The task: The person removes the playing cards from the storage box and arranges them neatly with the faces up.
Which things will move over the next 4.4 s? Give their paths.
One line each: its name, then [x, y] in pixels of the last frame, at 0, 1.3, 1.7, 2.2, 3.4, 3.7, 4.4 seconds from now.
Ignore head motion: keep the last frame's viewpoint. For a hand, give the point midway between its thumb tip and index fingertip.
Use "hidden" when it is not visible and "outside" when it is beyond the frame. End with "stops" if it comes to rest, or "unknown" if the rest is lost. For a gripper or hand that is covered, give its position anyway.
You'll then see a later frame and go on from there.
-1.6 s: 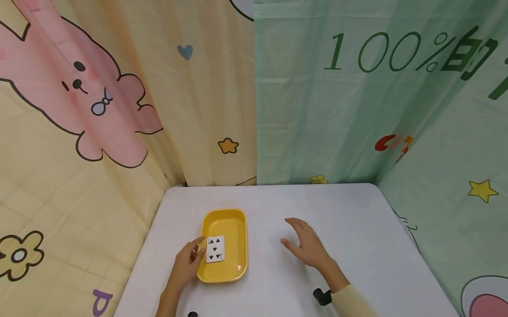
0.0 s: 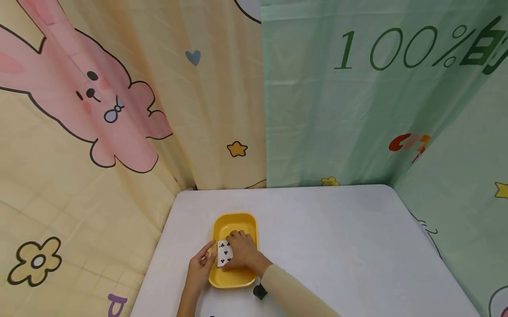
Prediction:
five of clubs card: [225, 253] [278, 224] [275, 230] stops
right hand: [221, 256] [275, 226] [272, 232] [272, 232] [246, 230] [230, 240] [222, 259]

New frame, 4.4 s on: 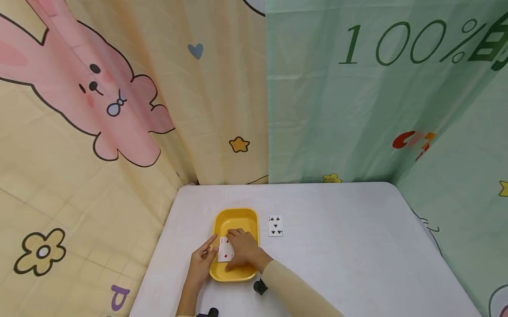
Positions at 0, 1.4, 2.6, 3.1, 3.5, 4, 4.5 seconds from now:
two of diamonds card: [227, 249] [272, 218] [294, 224] stops
right hand: [223, 253] [269, 220] [294, 226] [294, 226] [284, 218] [243, 226] [224, 245]

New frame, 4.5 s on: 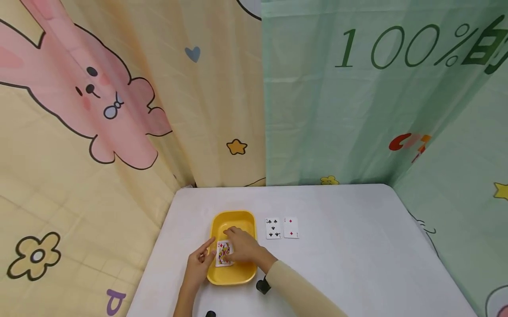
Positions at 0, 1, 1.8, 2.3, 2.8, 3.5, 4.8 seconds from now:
queen of diamonds card: [225, 254] [228, 244] [277, 223] [299, 223] [309, 227] stops
right hand: [221, 247] [225, 246] [274, 223] [298, 224] [307, 228] [308, 227] [236, 232]

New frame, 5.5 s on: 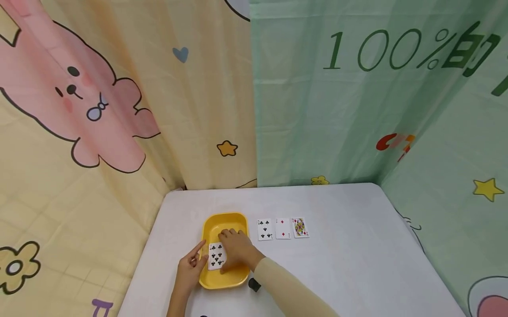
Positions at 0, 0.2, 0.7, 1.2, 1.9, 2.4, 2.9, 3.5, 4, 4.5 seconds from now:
seven of clubs card: [217, 256] [217, 255] [217, 250] [230, 240] [268, 225] [299, 223] [316, 227] stops
right hand: [216, 255] [216, 255] [216, 252] [230, 241] [269, 226] [300, 224] [316, 228] [318, 226] [316, 223] [296, 220]

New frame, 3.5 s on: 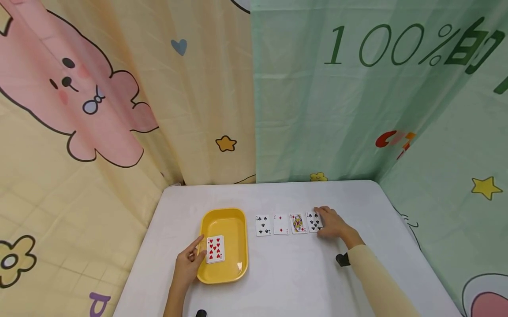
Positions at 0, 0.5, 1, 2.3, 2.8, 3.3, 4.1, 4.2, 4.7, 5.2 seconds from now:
eight of hearts card: [215, 249] [215, 249] [215, 249] [215, 249] [216, 250] [217, 245] [252, 226] [259, 224] [297, 212] [322, 215]
right hand: [316, 222] [314, 219] [294, 216] [215, 248] [214, 252] [216, 247] [251, 228] [258, 225] [297, 214] [322, 216]

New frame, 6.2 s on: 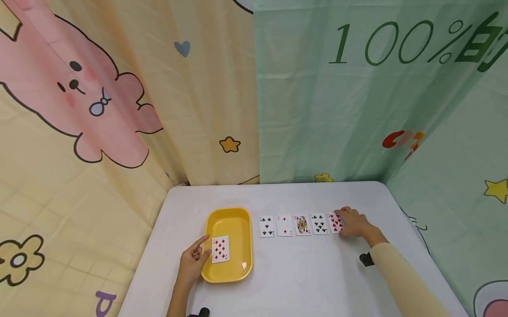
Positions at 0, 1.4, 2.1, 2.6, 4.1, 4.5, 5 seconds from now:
eight of diamonds card: [221, 249] [221, 249] [221, 249] [221, 249] [229, 241] [255, 232] [271, 245]
right hand: [337, 225] [300, 223] [243, 235] [220, 246] [225, 242] [250, 235] [268, 248]

